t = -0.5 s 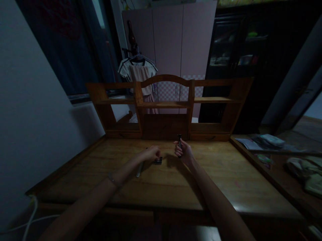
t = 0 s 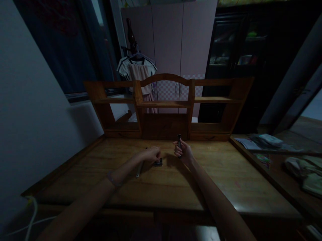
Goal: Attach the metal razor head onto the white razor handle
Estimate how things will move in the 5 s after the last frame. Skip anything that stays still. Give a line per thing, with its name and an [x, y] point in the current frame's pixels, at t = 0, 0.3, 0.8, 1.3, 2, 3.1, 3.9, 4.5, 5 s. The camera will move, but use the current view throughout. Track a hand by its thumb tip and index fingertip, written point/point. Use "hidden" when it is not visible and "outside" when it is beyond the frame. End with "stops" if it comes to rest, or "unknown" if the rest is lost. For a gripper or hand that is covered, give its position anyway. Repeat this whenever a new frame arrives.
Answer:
dark razor handle with metal neck: [179, 146] [178, 146] [171, 147] [168, 149] [168, 150] stops
razor head cartridge: hidden [159, 152] [158, 145] [160, 148] stops
left hand: [158, 162]/[158, 161] [159, 154]/[159, 153] [158, 146]/[159, 145] [158, 149]/[161, 146] [159, 150]/[162, 146] [159, 150]/[162, 146] [160, 152]/[162, 148] [160, 148]/[162, 146] [159, 147]/[161, 146]
right hand: [180, 140]/[176, 144] [180, 139]/[173, 146] [170, 145]/[169, 152] [166, 149]/[169, 156] [165, 150]/[168, 157] [164, 150]/[168, 157] [165, 153]/[168, 160] [165, 153]/[166, 155] [165, 153]/[166, 154]

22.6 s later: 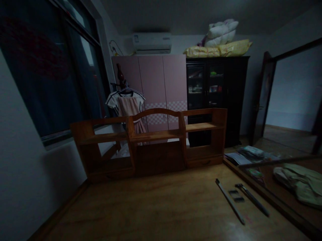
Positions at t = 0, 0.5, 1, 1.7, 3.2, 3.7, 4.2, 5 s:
dark razor handle with metal neck: [254, 200] [254, 200] [252, 199] hidden [176, 184] [174, 186] [175, 187] [177, 190]
white razor handle: [229, 201] [229, 201] [229, 201] [171, 193] [150, 220] stops
razor head cartridge: [238, 185] [238, 185] [239, 187] hidden [168, 174] [165, 179] [167, 184] [169, 186]

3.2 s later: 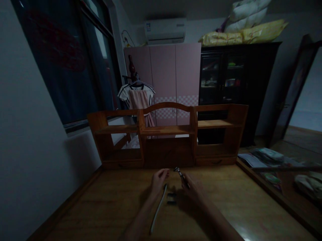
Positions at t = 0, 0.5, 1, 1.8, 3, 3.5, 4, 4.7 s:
dark razor handle with metal neck: [185, 180] [182, 181] [183, 183] [185, 186] [184, 185] [185, 182] [193, 177] [195, 179]
razor head cartridge: [177, 169] [173, 174] [175, 178] [177, 180] [176, 180] [171, 176] [172, 179] hidden
left hand: [167, 171]/[170, 172] [171, 174]/[174, 175] [173, 178]/[176, 180] [173, 179]/[176, 181] [175, 180]/[177, 182] [172, 177]/[174, 179] [172, 180]/[172, 180] [171, 196]/[172, 189]

